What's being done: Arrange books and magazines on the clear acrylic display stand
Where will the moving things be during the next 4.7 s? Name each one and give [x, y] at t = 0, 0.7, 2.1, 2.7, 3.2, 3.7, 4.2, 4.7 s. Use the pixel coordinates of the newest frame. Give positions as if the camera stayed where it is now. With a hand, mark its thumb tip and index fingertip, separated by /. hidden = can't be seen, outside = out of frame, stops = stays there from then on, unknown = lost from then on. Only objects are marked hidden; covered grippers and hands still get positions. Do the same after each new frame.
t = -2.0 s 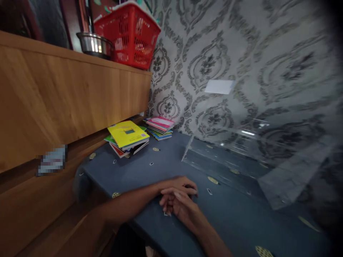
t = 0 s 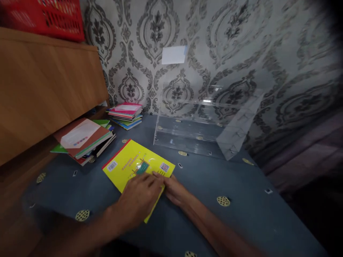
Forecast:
yellow math workbook: [138, 173] [160, 181] [165, 184] [162, 185] [161, 183] [157, 181] [163, 184] [167, 183]
left hand: [158, 191]/[163, 188] [154, 174]/[153, 162] [151, 168]/[152, 158] [145, 165]/[148, 157] unknown
right hand: [152, 174]/[149, 169] [163, 173]/[162, 158] [176, 172]/[176, 164] [175, 173]/[175, 165] [162, 175]/[168, 166] [123, 180]/[130, 166] [143, 209]/[145, 182] [181, 181]/[180, 167]

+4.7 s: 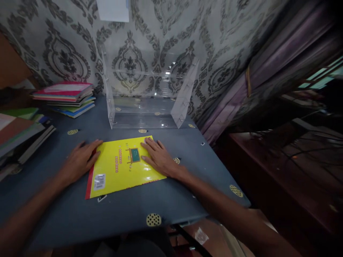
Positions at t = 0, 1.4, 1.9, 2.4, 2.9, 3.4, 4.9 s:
yellow math workbook: [126, 163] [124, 165] [134, 173] [131, 172] [128, 173] [129, 173] [132, 170]
right hand: [141, 157]/[140, 144] [162, 147]/[161, 142] [146, 148]/[148, 147] [238, 138]/[239, 133] [258, 145]/[252, 140] [219, 138]/[212, 132] [150, 142]/[142, 133]

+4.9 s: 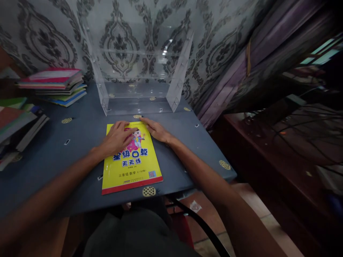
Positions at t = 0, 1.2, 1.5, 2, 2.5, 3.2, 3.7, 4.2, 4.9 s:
yellow math workbook: [130, 153] [122, 148] [124, 151] [125, 152] [125, 151] [125, 152] [124, 149] [126, 148] [123, 147]
left hand: [134, 135]/[137, 129] [140, 184]/[151, 179] [119, 146]/[120, 140] [116, 144]/[116, 136] [116, 144]/[116, 137] [124, 129]/[126, 128] [135, 128]/[138, 123] [134, 128]/[138, 125] [134, 129]/[137, 127]
right hand: [146, 126]/[137, 118] [144, 128]/[136, 123] [121, 130]/[112, 123] [115, 129]/[107, 122] [139, 129]/[133, 123] [144, 130]/[143, 124] [143, 127]/[139, 121] [145, 138]/[140, 134] [146, 177]/[130, 174]

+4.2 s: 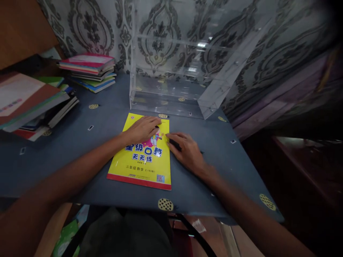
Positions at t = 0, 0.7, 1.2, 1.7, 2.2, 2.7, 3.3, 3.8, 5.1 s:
yellow math workbook: [145, 148] [143, 147] [141, 149] [140, 148] [142, 148] [144, 148] [145, 149] [143, 152] [136, 152]
left hand: [158, 129]/[162, 126] [157, 130]/[161, 128] [143, 138]/[150, 132] [143, 138]/[150, 132] [143, 138]/[150, 130] [134, 133]/[137, 128] [133, 133]/[137, 128] [131, 139]/[135, 133] [144, 132]/[145, 137]
right hand: [168, 143]/[163, 136] [166, 190]/[150, 183] [129, 195]/[117, 193] [125, 195]/[110, 194] [172, 199]/[156, 194] [178, 174]/[167, 169] [171, 151]/[171, 136] [176, 146]/[175, 133] [156, 140]/[151, 128]

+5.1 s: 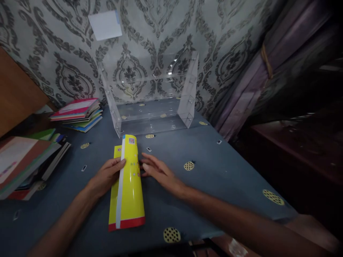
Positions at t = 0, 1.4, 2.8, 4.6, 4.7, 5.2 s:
yellow math workbook: [128, 183] [139, 177] [138, 177] [130, 184] stops
left hand: [130, 162]/[134, 164] [124, 162]/[127, 157] [121, 163]/[122, 155] unknown
right hand: [143, 166]/[138, 153] [150, 159]/[150, 149] [144, 173]/[142, 160] [96, 212]/[92, 199] [98, 198]/[93, 187] [132, 173]/[132, 158]

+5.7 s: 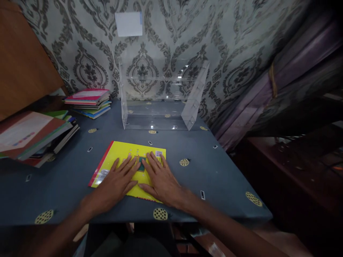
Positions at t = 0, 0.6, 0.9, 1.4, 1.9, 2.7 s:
yellow math workbook: [133, 170] [135, 171] [137, 171] [135, 170] [135, 157] [120, 138]
left hand: [134, 181]/[139, 165] [113, 162]/[116, 150] [118, 169]/[122, 158] [142, 198]/[144, 177] [122, 155]/[121, 166] [93, 117]/[103, 128]
right hand: [137, 185]/[139, 162] [146, 166]/[146, 149] [142, 154]/[142, 144] [143, 154]/[138, 145] [156, 133]/[149, 156] [131, 151]/[128, 148]

